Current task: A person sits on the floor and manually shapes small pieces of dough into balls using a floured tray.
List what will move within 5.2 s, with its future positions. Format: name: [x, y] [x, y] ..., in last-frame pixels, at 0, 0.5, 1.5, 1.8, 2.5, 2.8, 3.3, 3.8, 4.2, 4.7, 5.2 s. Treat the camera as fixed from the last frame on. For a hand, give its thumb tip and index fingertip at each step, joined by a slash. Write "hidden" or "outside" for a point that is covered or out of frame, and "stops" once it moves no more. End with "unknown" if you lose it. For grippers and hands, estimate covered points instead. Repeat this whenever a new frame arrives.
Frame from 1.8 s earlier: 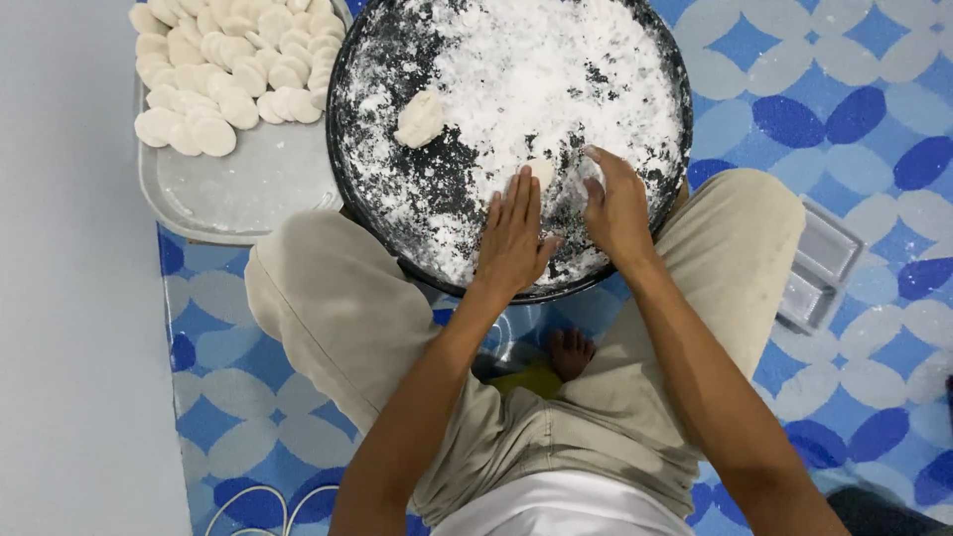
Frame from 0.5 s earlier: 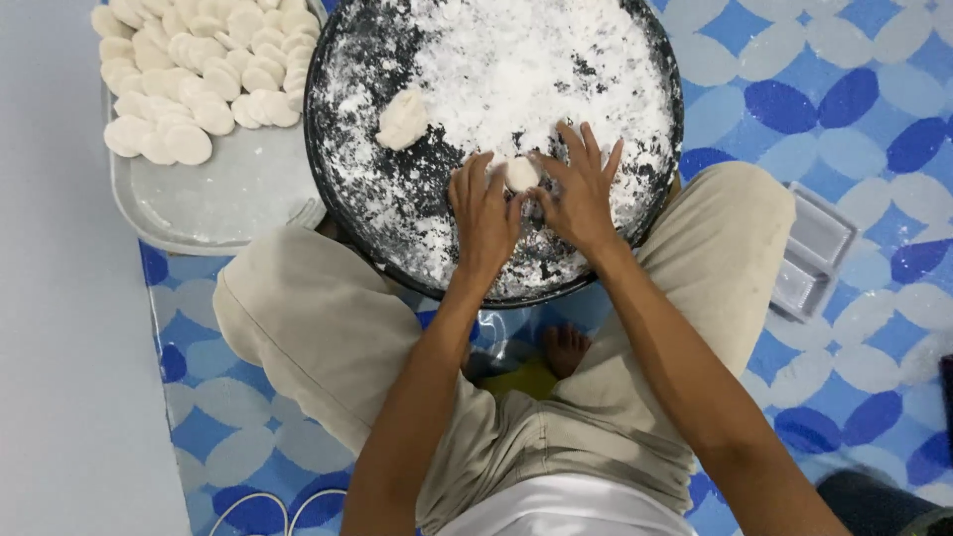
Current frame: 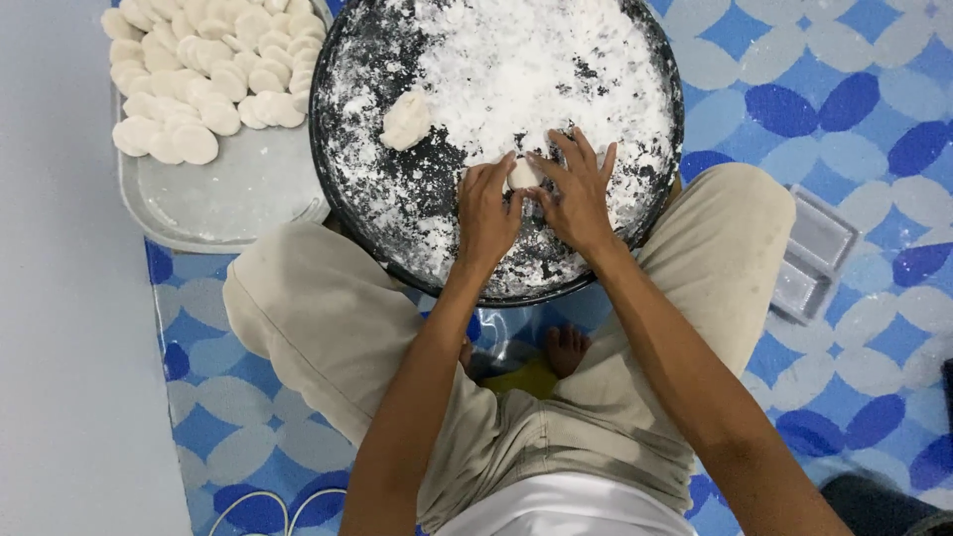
small round dough disc: [523, 173] [524, 176] [528, 179] [531, 174] [513, 185] [505, 182] [510, 177] [524, 154] [579, 85] [595, 15] [588, 38]
left hand: [518, 193]/[512, 157] [517, 186]/[511, 170] [524, 180]/[522, 166] [499, 172]/[508, 159] [511, 175]/[509, 165] [514, 183]/[504, 162] [479, 167]/[500, 167] [509, 184]/[499, 171] [502, 190]/[505, 181] [509, 202]/[515, 190] [504, 205]/[513, 191]
right hand: [530, 189]/[529, 160] [527, 191]/[530, 164] [538, 186]/[539, 170] [540, 186]/[534, 177] [527, 192]/[525, 169] [507, 215]/[507, 157] [516, 200]/[520, 153] [539, 160]/[542, 149] [583, 98]/[600, 54] [548, 86]/[576, 25] [531, 146]/[568, 85]

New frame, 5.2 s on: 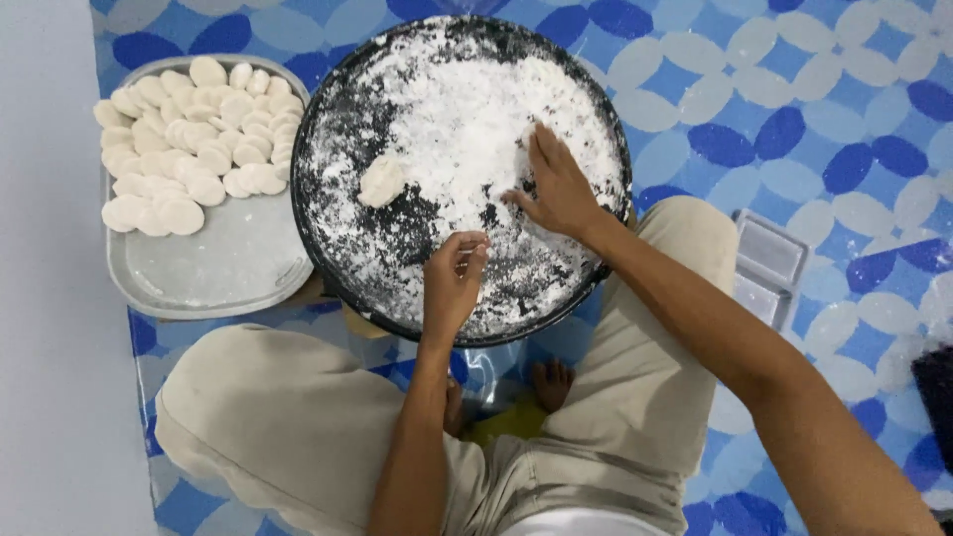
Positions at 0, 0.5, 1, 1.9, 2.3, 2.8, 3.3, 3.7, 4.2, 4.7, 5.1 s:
small round dough disc: [541, 97] [537, 117] [533, 139] [532, 145] [528, 145] [524, 146] [553, 134] [551, 135] [549, 137] [540, 139] [541, 149]
left hand: [479, 248]/[486, 235] [461, 260]/[467, 249] stops
right hand: [500, 193]/[528, 138] [501, 182]/[519, 129] [511, 177]/[554, 133] [495, 198]/[536, 137] [486, 192]/[501, 140] [520, 154]/[535, 139] [519, 176]/[567, 127] [492, 185]/[512, 133] [497, 187]/[504, 163] [542, 137]/[550, 127] [512, 168]/[568, 135]

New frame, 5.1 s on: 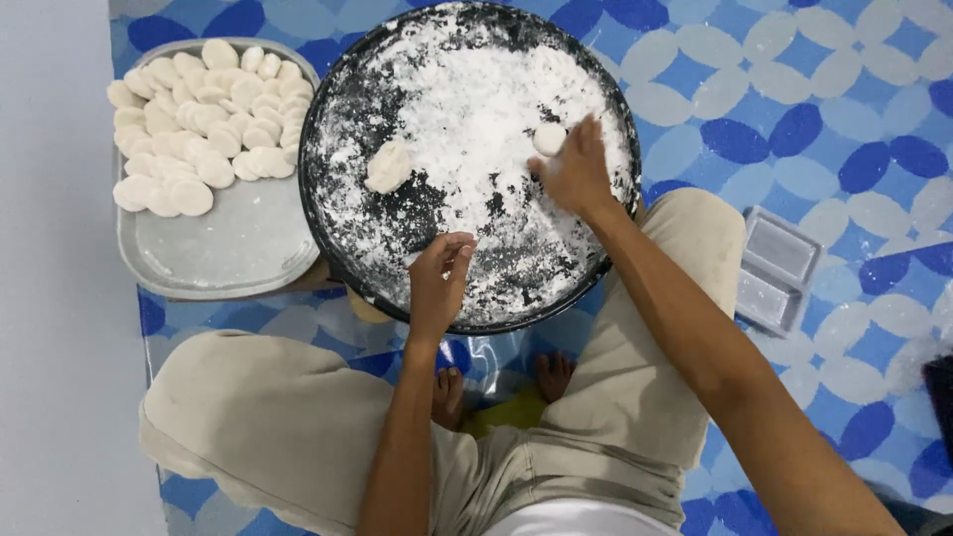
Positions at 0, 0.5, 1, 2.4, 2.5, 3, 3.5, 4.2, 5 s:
small round dough disc: [549, 138] [535, 137] [520, 142] [448, 226] [448, 229] [420, 232] [414, 231] [441, 223] [218, 199]
left hand: [467, 247]/[473, 237] [469, 247]/[475, 238] [467, 248]/[473, 238] [439, 233]/[441, 229] [436, 232]/[440, 227] [437, 232]/[445, 230] [412, 226]/[444, 234] [440, 221]/[438, 209] [211, 205]/[214, 214]
right hand: [519, 156]/[577, 125] [533, 152]/[541, 113] [531, 151]/[515, 131] [460, 237]/[471, 214] [456, 237]/[468, 214] [452, 243]/[433, 215] [433, 252]/[416, 203] [447, 214]/[449, 199] [454, 216]/[443, 212]

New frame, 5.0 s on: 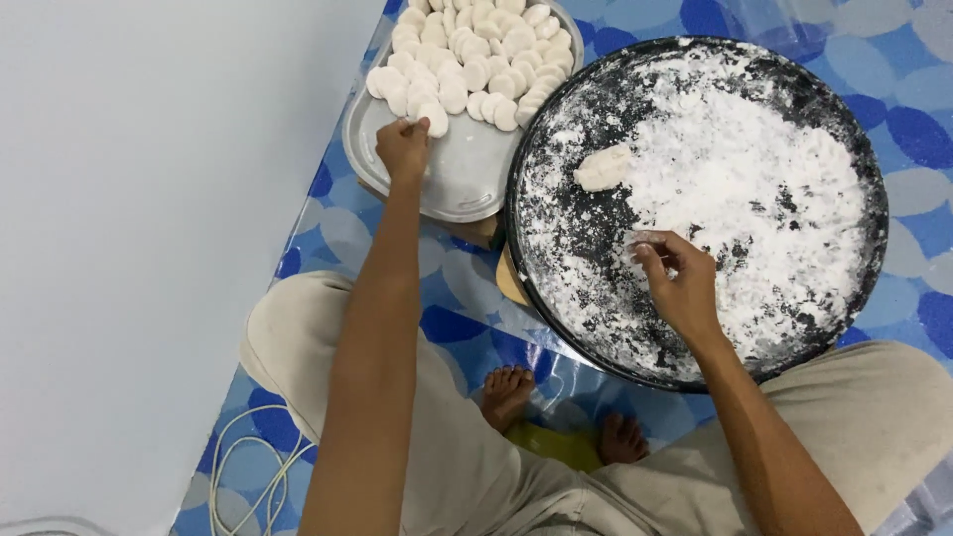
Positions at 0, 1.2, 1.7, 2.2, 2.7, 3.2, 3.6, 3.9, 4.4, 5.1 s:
lump of white dough: [605, 167] [599, 168] [681, 208] [686, 259] [667, 248] [645, 232] [637, 234] [636, 235] [670, 257] [687, 258]
left hand: [423, 121]/[420, 129] [585, 185]/[600, 150] [713, 199]/[699, 165] [733, 225]/[739, 223] [698, 179]/[686, 209] [651, 147]/[645, 180] [633, 140]/[636, 165] [630, 128]/[632, 152] [696, 129]/[720, 142] [744, 189]/[753, 179]
right hand: [643, 248]/[635, 240] [600, 182]/[603, 151] [719, 203]/[656, 199] [708, 244]/[654, 259] [653, 252]/[639, 290] [643, 251]/[650, 276] [637, 267]/[665, 226] [648, 281]/[664, 233] [696, 252]/[646, 262] [692, 256]/[669, 267]

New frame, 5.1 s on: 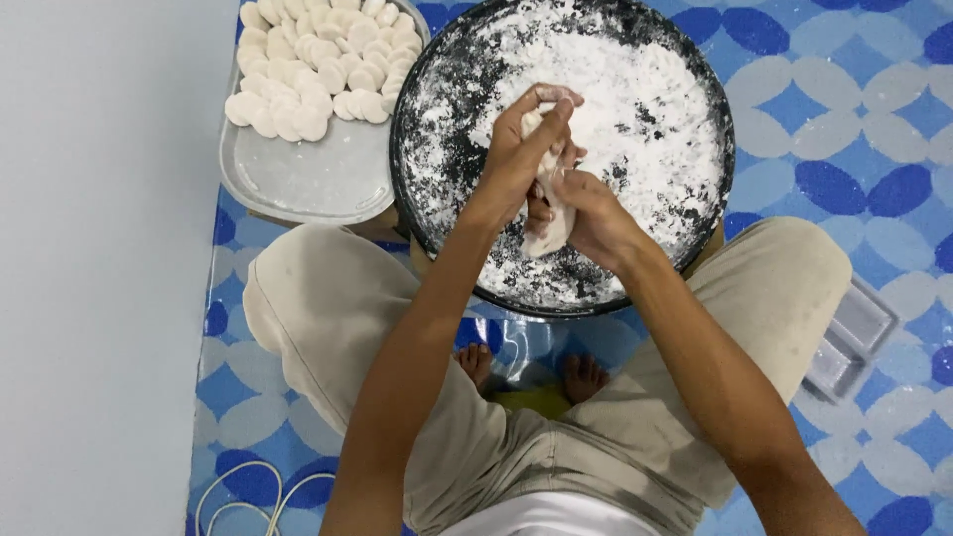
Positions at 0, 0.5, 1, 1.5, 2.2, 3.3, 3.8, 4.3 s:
lump of white dough: [548, 186] [529, 171] [504, 118] [461, 140] [574, 181] [535, 173] [522, 182] hidden
elongated strip of dough: hidden hidden [555, 195] [501, 172] [471, 168] stops
left hand: [570, 109]/[581, 99] [542, 105]/[542, 111] [478, 68]/[525, 58] [439, 110]/[470, 105] [547, 156]/[571, 145] [557, 161]/[539, 129] [485, 136]/[537, 147] [560, 169]/[558, 151]
right hand: [549, 181]/[536, 199] [527, 193]/[538, 220] [572, 161]/[557, 201] [476, 131]/[474, 120] [585, 188]/[568, 156] [591, 172]/[553, 131] [562, 184]/[551, 143] [538, 230]/[544, 220]

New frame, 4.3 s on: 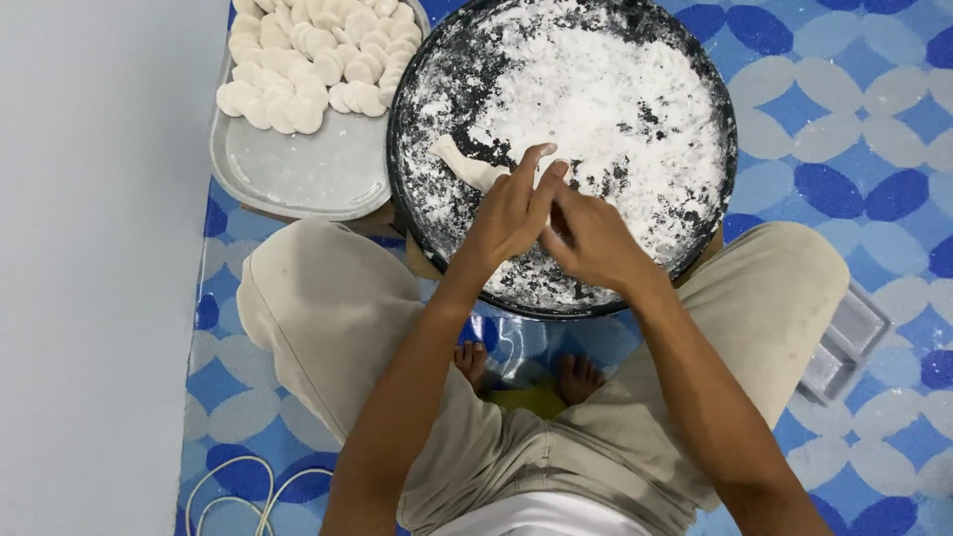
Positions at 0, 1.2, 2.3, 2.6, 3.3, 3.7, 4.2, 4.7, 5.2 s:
lump of white dough: hidden [443, 150] [626, 191] [604, 164] [573, 189] [592, 186] [577, 194] [602, 188] [583, 182]
left hand: [562, 169]/[559, 149] [412, 119]/[437, 96] [564, 143]/[534, 118] [623, 189]/[588, 145] [597, 205]/[597, 201] [589, 176]/[612, 206] [581, 181]/[567, 223] [619, 214]/[604, 217] [567, 175]/[584, 204]
right hand: [537, 231]/[543, 220] [467, 199]/[486, 138] [697, 151]/[632, 130] [684, 159]/[616, 105] [568, 205]/[561, 151] [578, 182]/[583, 183] [559, 234]/[565, 133] [608, 204]/[594, 173] [552, 231]/[576, 132]

